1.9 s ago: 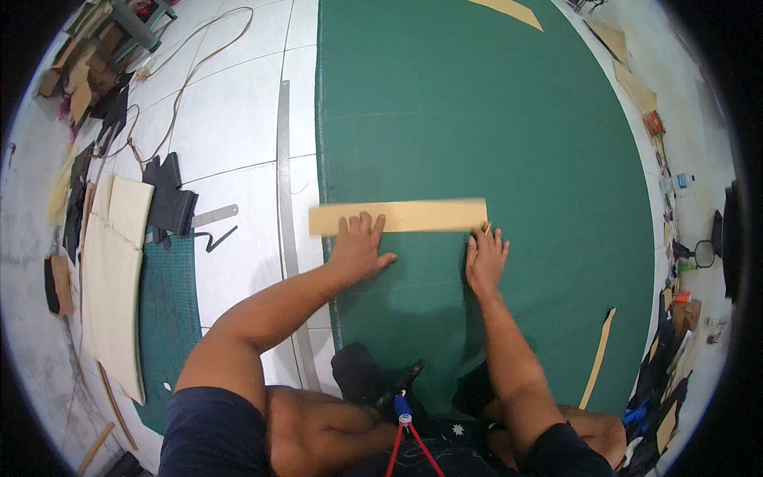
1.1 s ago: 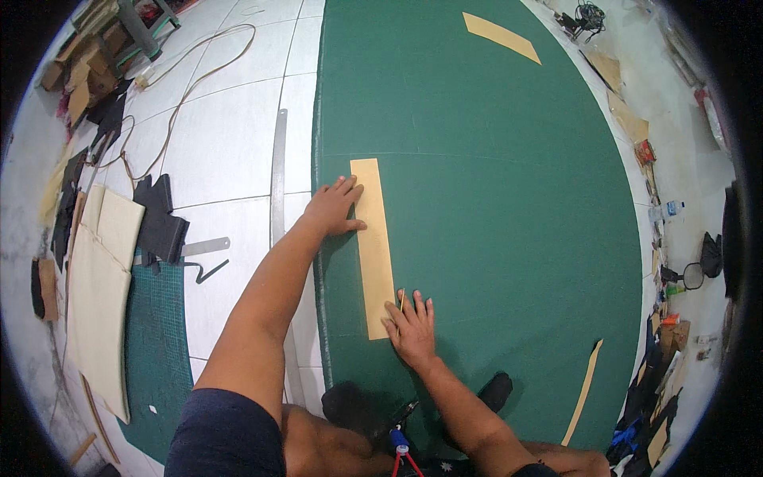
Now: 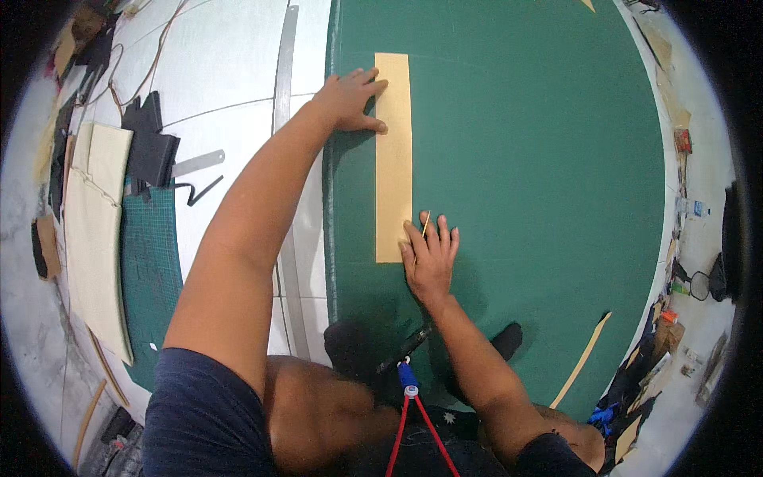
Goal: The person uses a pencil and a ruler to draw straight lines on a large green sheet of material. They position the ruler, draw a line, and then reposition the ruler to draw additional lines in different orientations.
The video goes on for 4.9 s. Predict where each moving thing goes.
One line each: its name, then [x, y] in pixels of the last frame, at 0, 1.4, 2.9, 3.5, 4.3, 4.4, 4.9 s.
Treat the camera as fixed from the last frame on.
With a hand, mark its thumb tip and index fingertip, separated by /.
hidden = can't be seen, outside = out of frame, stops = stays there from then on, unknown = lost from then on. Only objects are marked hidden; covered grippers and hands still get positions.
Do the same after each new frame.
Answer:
small yellow pencil: [426, 223] [425, 228] [432, 81] [413, 59] [412, 92] [411, 103] [406, 168]
left hand: [379, 133]/[383, 80] [376, 147]/[384, 85] [388, 182]/[399, 102] stops
right hand: [407, 243]/[410, 225] [401, 248]/[408, 227] [434, 86]/[433, 82] [418, 61]/[417, 59] [417, 105]/[412, 95] [416, 132]/[411, 120] [414, 190]/[409, 174]

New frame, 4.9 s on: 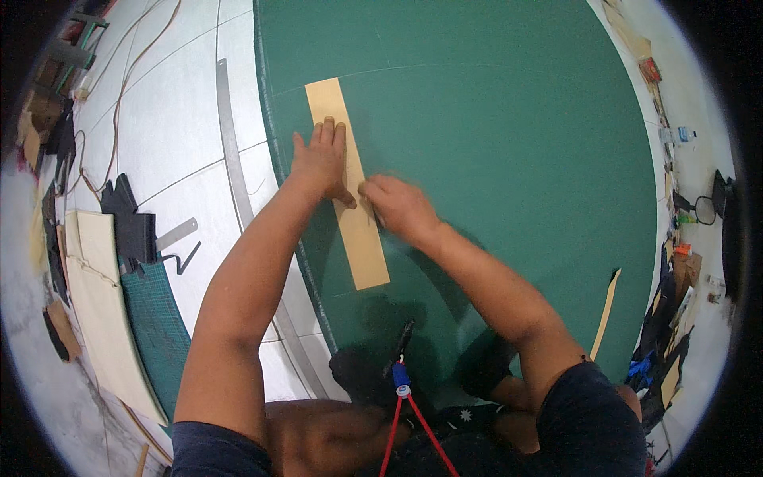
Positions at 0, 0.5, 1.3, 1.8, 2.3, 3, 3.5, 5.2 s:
long tan cardboard template strip: [351, 184] [352, 184] [348, 184] [348, 182] [346, 182] [347, 182] [348, 180] [381, 179]
small yellow pencil: [362, 191] [385, 244] [389, 235] [386, 227] [385, 257] [394, 272] [365, 160] [421, 247]
left hand: [347, 208]/[337, 125] [346, 204]/[338, 123] [372, 271]/[361, 212] [372, 269]/[360, 204] [373, 269]/[360, 204] [373, 269]/[360, 202] [372, 273]/[360, 205] [358, 150]/[346, 108]
right hand: [376, 210]/[366, 196] [388, 268]/[377, 254] [388, 256]/[382, 241] [390, 229]/[388, 219] [393, 265]/[387, 254] [395, 276]/[394, 267] [369, 163]/[370, 155] [416, 269]/[413, 257]

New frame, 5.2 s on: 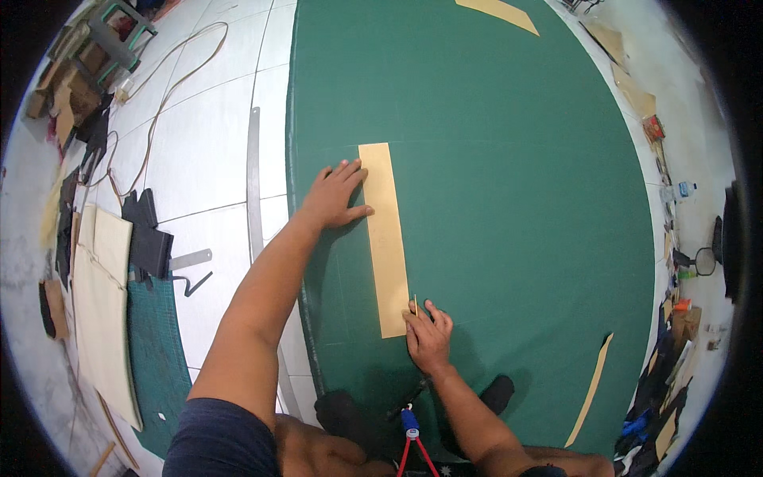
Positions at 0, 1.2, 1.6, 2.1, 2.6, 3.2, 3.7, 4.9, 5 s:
small yellow pencil: [416, 305] [417, 305] [419, 303] [417, 302] [417, 304] [416, 306] [415, 305] [419, 176] [405, 153]
left hand: [368, 210]/[361, 170] [370, 208]/[363, 164] [368, 205]/[362, 159] [369, 216]/[363, 160] [369, 217]/[362, 161] [368, 220]/[362, 163] [367, 219]/[364, 164] [383, 259]/[381, 181] [382, 260]/[381, 183]
right hand: [409, 325]/[407, 314] [413, 325]/[409, 313] [413, 326]/[409, 311] [410, 322]/[408, 311] [411, 324]/[406, 312] [410, 324]/[407, 314] [410, 325]/[406, 314] [420, 177]/[419, 176] [408, 155]/[407, 154]

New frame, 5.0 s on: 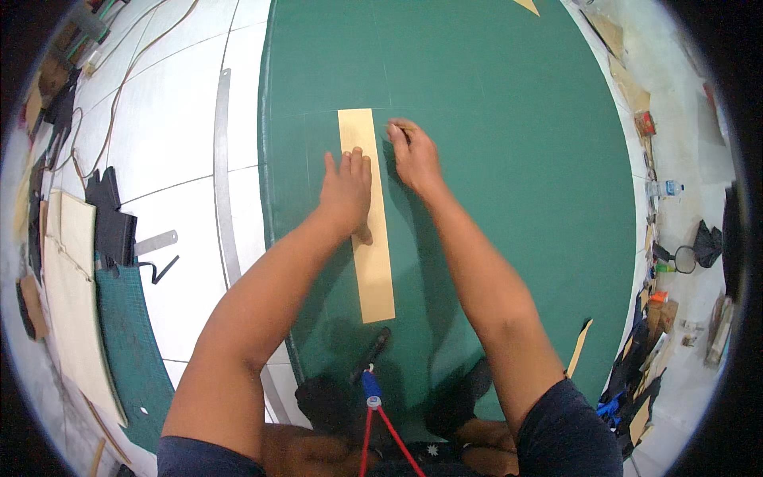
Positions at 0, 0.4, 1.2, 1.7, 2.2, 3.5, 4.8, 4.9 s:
small yellow pencil: [391, 125] [380, 104] [377, 169] [407, 253] [378, 281] [396, 277] [381, 193] [379, 168]
right hand: [395, 128]/[393, 126] [379, 107]/[379, 103] [386, 184]/[379, 174] [406, 267]/[402, 256] [381, 301]/[374, 285] [398, 284]/[396, 273] [384, 200]/[385, 194] [380, 177]/[382, 169]

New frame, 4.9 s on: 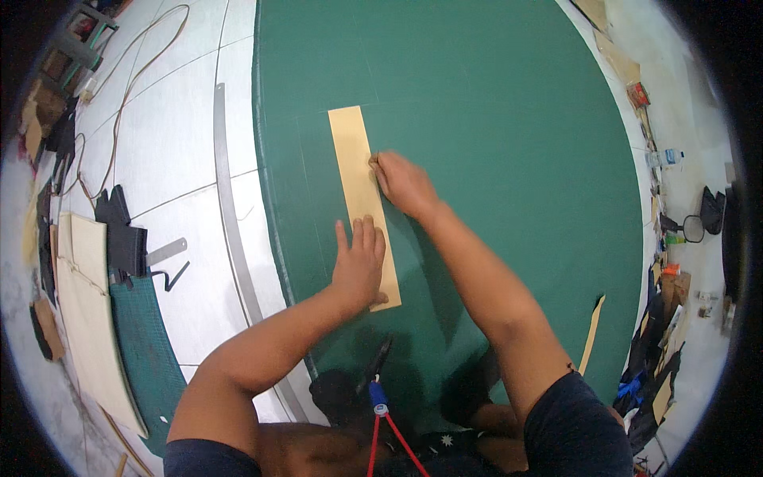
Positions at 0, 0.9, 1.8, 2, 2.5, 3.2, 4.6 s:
long tan cardboard template strip: [362, 207] [360, 207] [368, 208] [368, 208] [368, 208] [361, 210] [406, 235]
small yellow pencil: [373, 161] [431, 123] hidden hidden [453, 241] [428, 237] [485, 226]
left hand: [380, 296]/[374, 229] [382, 296]/[371, 229] [327, 275]/[320, 241] [325, 278]/[316, 247] [315, 271]/[307, 236] [357, 282]/[350, 231] [306, 171]/[291, 141]
right hand: [375, 169]/[377, 162] [418, 139]/[401, 137] unknown

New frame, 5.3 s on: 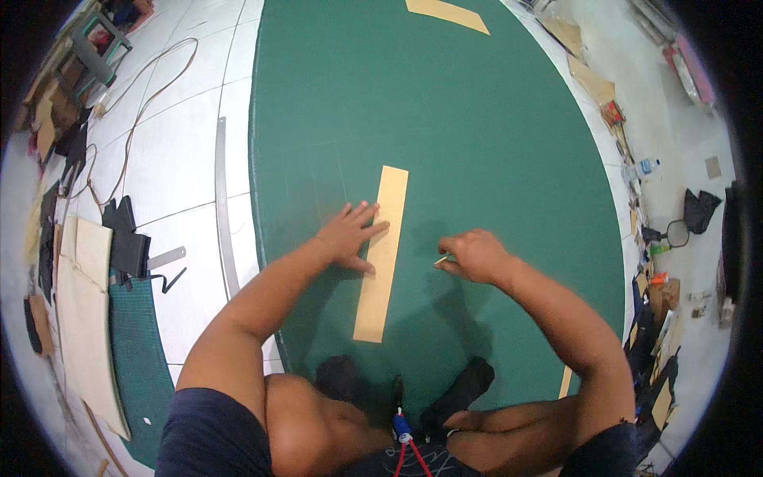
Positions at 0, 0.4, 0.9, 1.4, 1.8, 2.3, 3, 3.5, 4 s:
long tan cardboard template strip: [383, 254] [367, 227] stops
small yellow pencil: [442, 259] [398, 294] stops
left hand: [369, 271]/[385, 220] [357, 249]/[359, 196] [348, 204]/[342, 161] stops
right hand: [441, 264]/[449, 251] [389, 295]/[399, 275] [389, 300]/[393, 280] stops

